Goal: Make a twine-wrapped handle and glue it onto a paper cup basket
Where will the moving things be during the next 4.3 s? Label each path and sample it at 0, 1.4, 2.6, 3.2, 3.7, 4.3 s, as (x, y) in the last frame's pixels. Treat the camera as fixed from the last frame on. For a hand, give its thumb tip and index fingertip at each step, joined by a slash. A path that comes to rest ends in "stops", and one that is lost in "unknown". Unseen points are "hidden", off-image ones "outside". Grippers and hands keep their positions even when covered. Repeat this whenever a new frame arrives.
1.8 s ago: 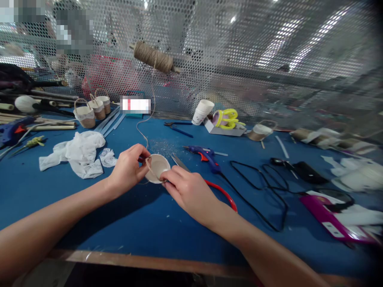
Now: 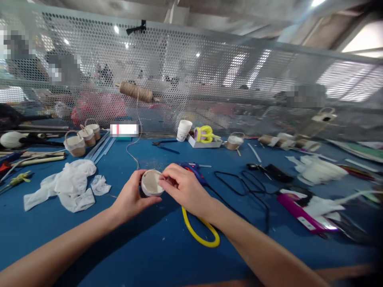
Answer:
paper cup basket with twine handle: (152, 183) (188, 141) (154, 184) (154, 183) (154, 184) (156, 187)
left hand: (159, 196)/(151, 173) (154, 201)/(158, 192) (164, 206)/(157, 171) (163, 204)/(157, 171) stops
right hand: (160, 182)/(161, 183) (192, 133)/(193, 131) (163, 161)/(164, 168) (162, 160)/(158, 162) (162, 163)/(158, 162) (165, 180)/(165, 182)

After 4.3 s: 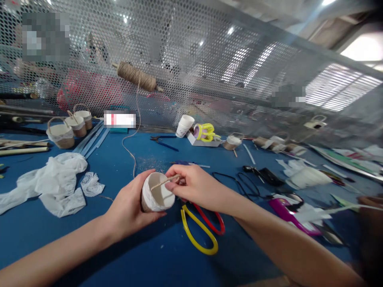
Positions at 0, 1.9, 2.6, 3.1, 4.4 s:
paper cup basket with twine handle: (157, 193) hidden (187, 138) stops
white paper cup: hidden hidden (186, 124) hidden (146, 180)
left hand: (161, 210)/(155, 174) (152, 199)/(152, 186) (151, 199)/(154, 187) (149, 200)/(152, 189) (148, 194)/(151, 183)

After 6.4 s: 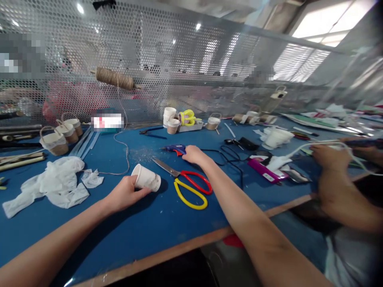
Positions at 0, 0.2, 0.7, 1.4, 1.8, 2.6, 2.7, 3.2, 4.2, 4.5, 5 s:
white paper cup: (146, 179) (145, 174) (140, 174) stops
blue hot glue gun: (178, 150) (177, 146) (176, 154) (179, 164) (178, 166) (178, 165) (178, 165) (177, 164) (177, 165) stops
left hand: (151, 189)/(151, 188) (150, 180)/(151, 178) (143, 175)/(143, 177) (140, 172)/(140, 177) stops
right hand: (179, 149)/(180, 147) (179, 149)/(180, 146) (169, 165)/(167, 168) (174, 174)/(186, 183) (171, 177)/(188, 184) stops

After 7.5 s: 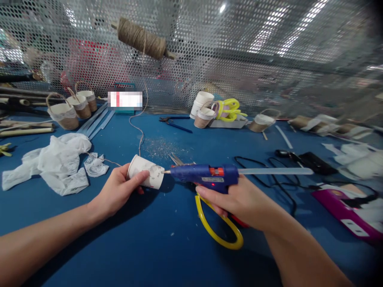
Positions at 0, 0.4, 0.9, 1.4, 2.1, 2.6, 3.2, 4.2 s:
blue hot glue gun: (207, 176) (209, 179) (210, 177) (215, 175) (216, 170) (216, 169) (214, 177) (218, 176)
right hand: (194, 190)/(216, 208) (195, 191)/(217, 209) (196, 191)/(219, 210) (199, 189)/(217, 206) (201, 183)/(215, 198) (200, 184)/(216, 200) (197, 191)/(213, 207) (199, 188)/(210, 203)

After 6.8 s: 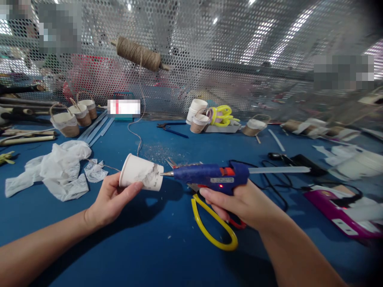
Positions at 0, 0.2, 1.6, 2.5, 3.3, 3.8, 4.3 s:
white paper cup: (142, 173) (142, 174) (141, 173) (141, 171) (144, 173) (151, 182) (155, 189)
blue hot glue gun: (215, 176) (212, 170) (211, 170) (204, 176) (220, 147) (210, 150) (208, 151)
left hand: (142, 183)/(143, 185) (141, 184)/(142, 186) (141, 183)/(143, 184) (140, 174)/(143, 171) (143, 174)/(148, 171) (149, 181)/(150, 182) (154, 191)/(152, 191)
right hand: (198, 189)/(221, 212) (197, 184)/(215, 206) (196, 183)/(206, 200) (190, 189)/(199, 202) (210, 156)/(208, 157) (207, 154)/(209, 161) (209, 153)/(214, 164)

